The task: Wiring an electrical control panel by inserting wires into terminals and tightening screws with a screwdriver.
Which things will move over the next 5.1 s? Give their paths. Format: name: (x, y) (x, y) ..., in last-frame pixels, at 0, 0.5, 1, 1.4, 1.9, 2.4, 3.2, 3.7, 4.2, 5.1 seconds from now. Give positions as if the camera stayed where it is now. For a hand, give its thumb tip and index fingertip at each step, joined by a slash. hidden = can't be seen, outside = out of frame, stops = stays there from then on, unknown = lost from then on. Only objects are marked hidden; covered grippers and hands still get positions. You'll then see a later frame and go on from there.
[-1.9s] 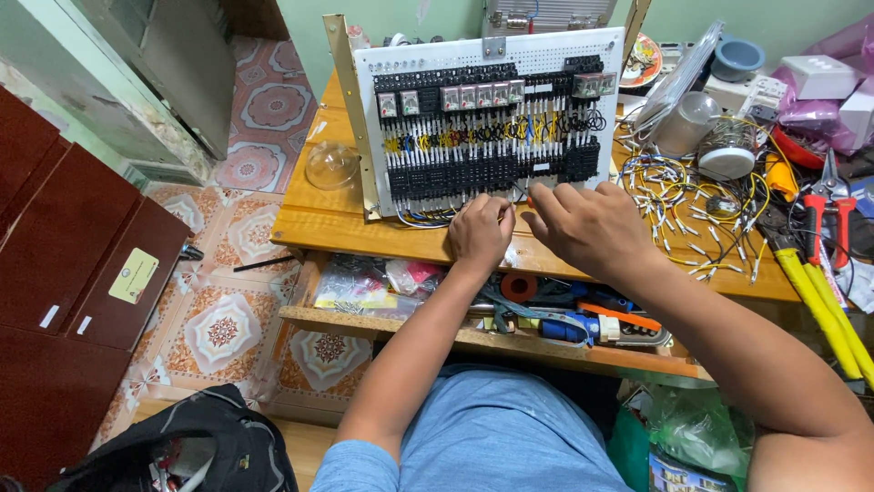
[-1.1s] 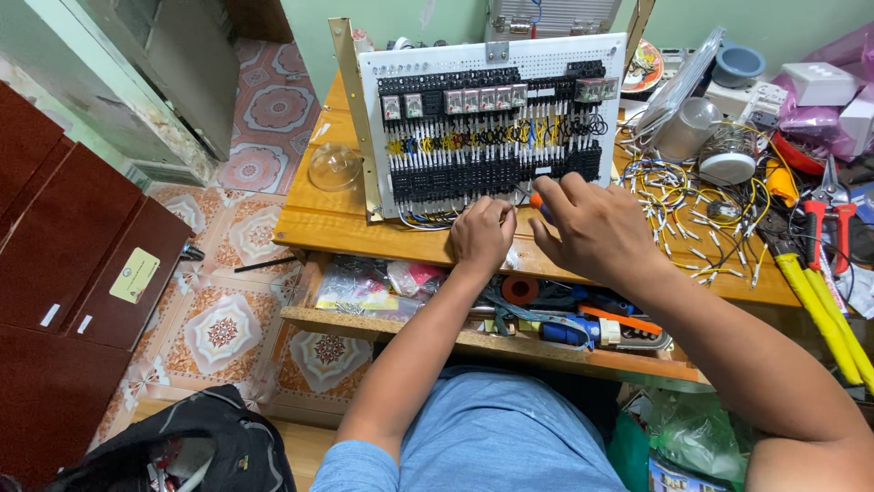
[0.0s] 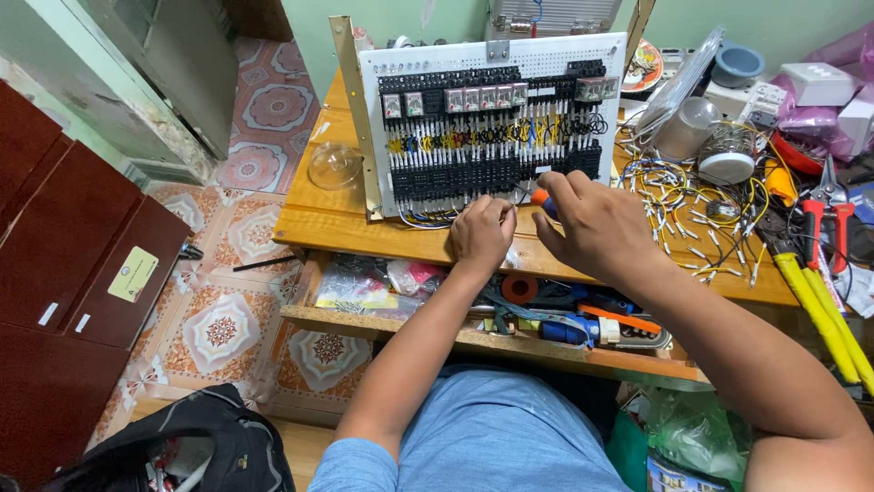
orange and blue screwdriver: (544, 200) (580, 197) (554, 232) (543, 234) (545, 235) (542, 233) (548, 237) (549, 241) (543, 242) (540, 243)
long black wire with white sleeves: (522, 200) (524, 197) (518, 204) (513, 203) (513, 204) (511, 204) (514, 204) (511, 207) (491, 215) (488, 212)
left hand: (514, 212)/(509, 212) (516, 212)/(509, 212) (516, 213)/(510, 213) (512, 215)/(509, 213) (513, 216)/(509, 214) (512, 215)/(508, 214) (512, 214)/(508, 212) (511, 216)/(507, 212) (470, 228)/(471, 220) (467, 224)/(468, 219)
right hand: (540, 212)/(544, 181) (549, 196)/(563, 197) (523, 200)/(524, 196) (515, 202)/(516, 199) (515, 202)/(515, 202) (512, 200)/(516, 197) (520, 206)/(521, 201) (519, 211)/(516, 209) (511, 218)/(511, 219) (514, 218)/(513, 222)

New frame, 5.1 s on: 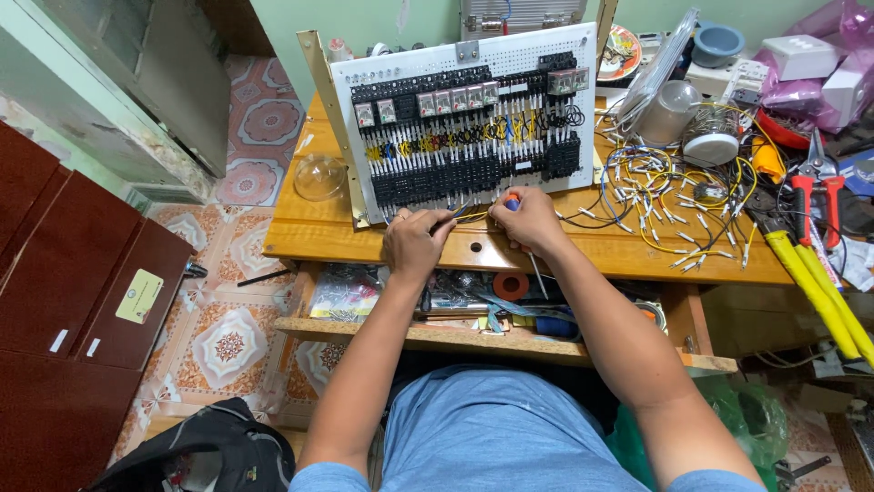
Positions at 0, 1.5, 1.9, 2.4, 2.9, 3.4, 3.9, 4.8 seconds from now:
orange and blue screwdriver: (523, 236) hidden hidden hidden (748, 128) (564, 206) (506, 247) (507, 246)
long black wire with white sleeves: (470, 209) (491, 207) stops
short black wire with white sleeves: hidden hidden hidden (661, 183) (704, 137) (526, 215) (465, 252) (476, 250)
left hand: (451, 223)/(451, 218) (449, 217)/(452, 212) (447, 216)/(451, 211) (447, 217)/(450, 210) (448, 218)/(451, 209) (458, 226)/(457, 214) (457, 235)/(460, 232) (470, 251)/(467, 246)
right hand: (495, 214)/(495, 217) (655, 190)/(657, 196) (673, 192)/(678, 194) (668, 188)/(656, 186) (711, 125)/(714, 125) (526, 208)/(525, 204) (467, 250)/(468, 245) (475, 231)/(474, 234)

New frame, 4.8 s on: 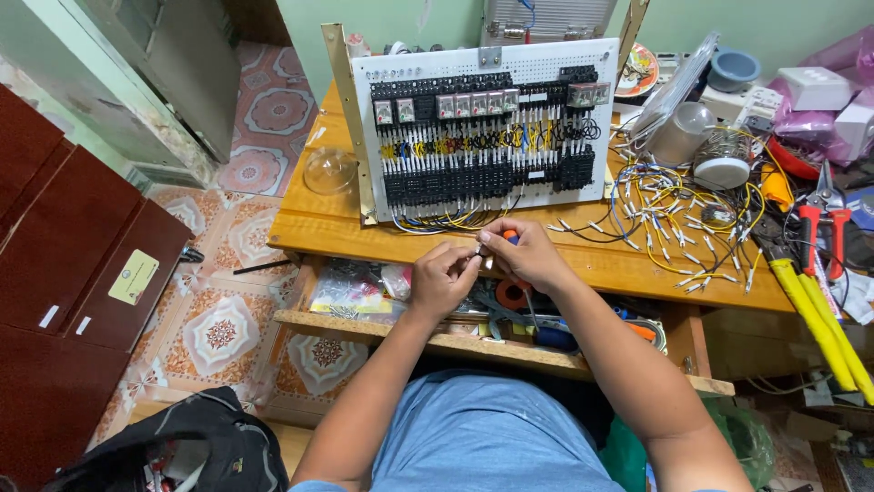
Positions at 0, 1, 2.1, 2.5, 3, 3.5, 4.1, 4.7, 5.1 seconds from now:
orange and blue screwdriver: (516, 256) (515, 257) (515, 258) (516, 259) (515, 266) (517, 269) stops
long black wire with white sleeves: (497, 217) (499, 218) (500, 218) (500, 218) (499, 219) (487, 224) (484, 224) (475, 228) (474, 228)
left hand: (478, 257)/(476, 252) (477, 256)/(475, 258) (476, 257)/(475, 259) (479, 258)/(473, 259) (474, 256)/(470, 255) (440, 224)/(437, 230) (440, 226)/(436, 236) (411, 226)/(409, 234) (411, 225)/(409, 233)

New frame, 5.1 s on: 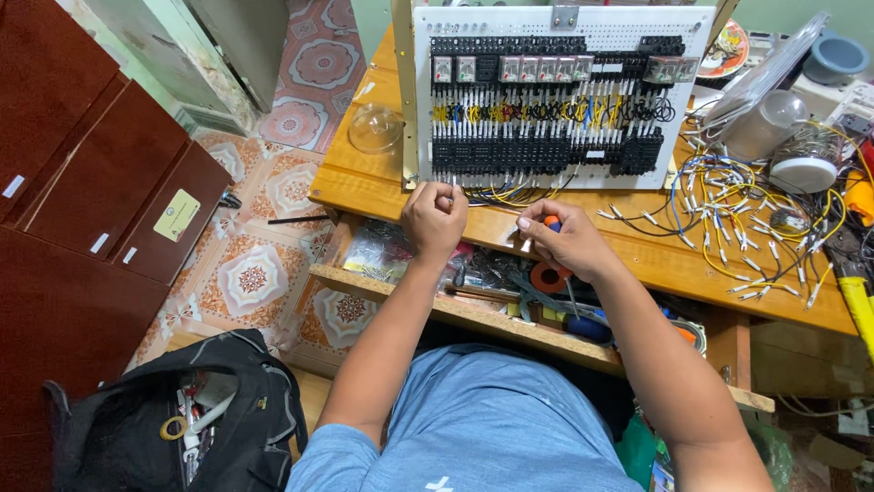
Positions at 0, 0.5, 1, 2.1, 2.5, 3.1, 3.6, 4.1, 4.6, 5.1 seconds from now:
orange and blue screwdriver: (559, 256) (557, 252) (562, 254) (673, 250) (718, 248) (598, 205) (582, 207) (578, 223) (577, 223) (581, 209)
long black wire with white sleeves: (518, 204) (518, 202) (522, 203) (565, 180) stops
yellow wire with white sleeves: hidden hidden hidden (721, 252) (655, 216) (529, 214) (517, 233) (514, 249) stops
left hand: (454, 192)/(451, 200) (453, 190)/(450, 198) (464, 194)/(460, 205) (672, 256)/(664, 241) (626, 216)/(625, 198) (525, 191)/(525, 182) (524, 205)/(525, 202) (529, 218)/(533, 216) (531, 221)/(534, 217) (527, 219)/(528, 214)
right hand: (518, 225)/(520, 224) (520, 226)/(522, 227) (520, 225)/(521, 221) (735, 271)/(738, 268) (681, 245)/(689, 238) (559, 199)/(556, 189) (546, 194)/(542, 190) (544, 220)/(542, 221) (541, 220)/(541, 218) (546, 205)/(541, 196)

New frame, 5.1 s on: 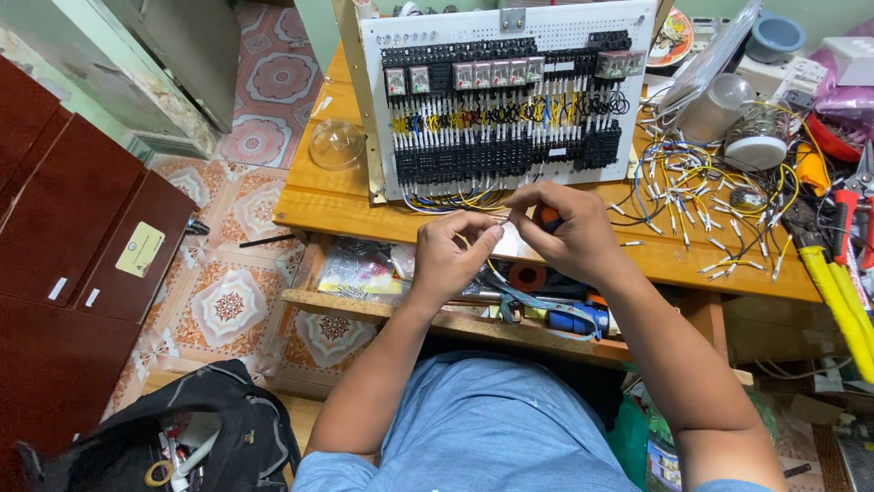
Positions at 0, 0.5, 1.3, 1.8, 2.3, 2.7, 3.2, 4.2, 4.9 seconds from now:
orange and blue screwdriver: (549, 216) (546, 218) (534, 200) (440, 194) (425, 207) (414, 217) (421, 214) (426, 212) (429, 212)
yellow wire with white sleeves: (492, 257) (490, 258) (444, 219) (439, 214) hidden hidden hidden hidden hidden
left hand: (498, 229)/(498, 224) (497, 231)/(497, 228) (422, 201)/(421, 200) (421, 202)/(422, 206) (422, 206)/(423, 205) (415, 208)/(420, 206) (421, 207)/(422, 202) (420, 203)/(422, 201) (418, 210)/(426, 204)
right hand: (514, 214)/(509, 207) (516, 220)/(511, 213) (512, 195)/(505, 173) (435, 210)/(437, 206) (415, 236)/(405, 228) (407, 227)/(391, 218) (412, 226)/(406, 215) (418, 228)/(406, 215) (423, 223)/(413, 219)

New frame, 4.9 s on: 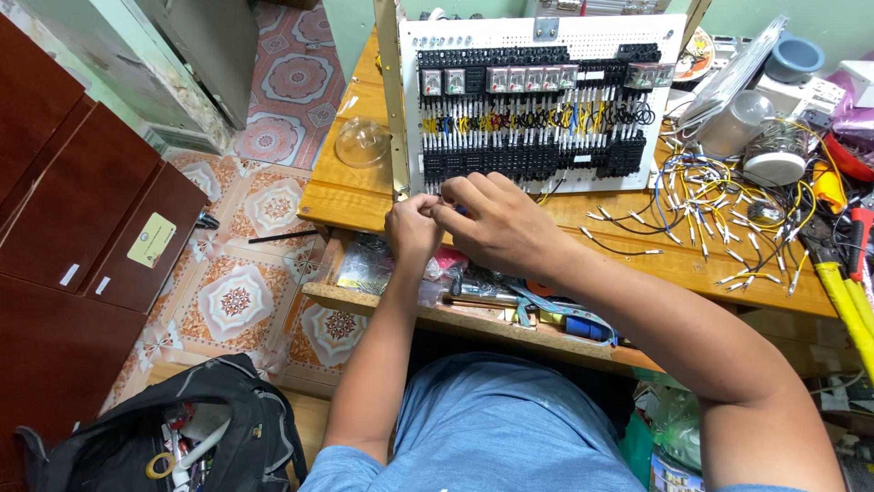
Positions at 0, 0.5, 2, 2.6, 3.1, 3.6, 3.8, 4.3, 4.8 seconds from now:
orange and blue screwdriver: (460, 209) (482, 191) (478, 193) (464, 192) (458, 194) (452, 195) (453, 192) (463, 194) (474, 197)
right hand: (454, 219)/(445, 215) (477, 208)/(465, 202) (482, 206)/(483, 215) (470, 209)/(470, 213) (446, 227)/(444, 211) (456, 221)/(448, 202) (447, 215)/(447, 192) (449, 219)/(444, 206) (449, 210)/(466, 200)

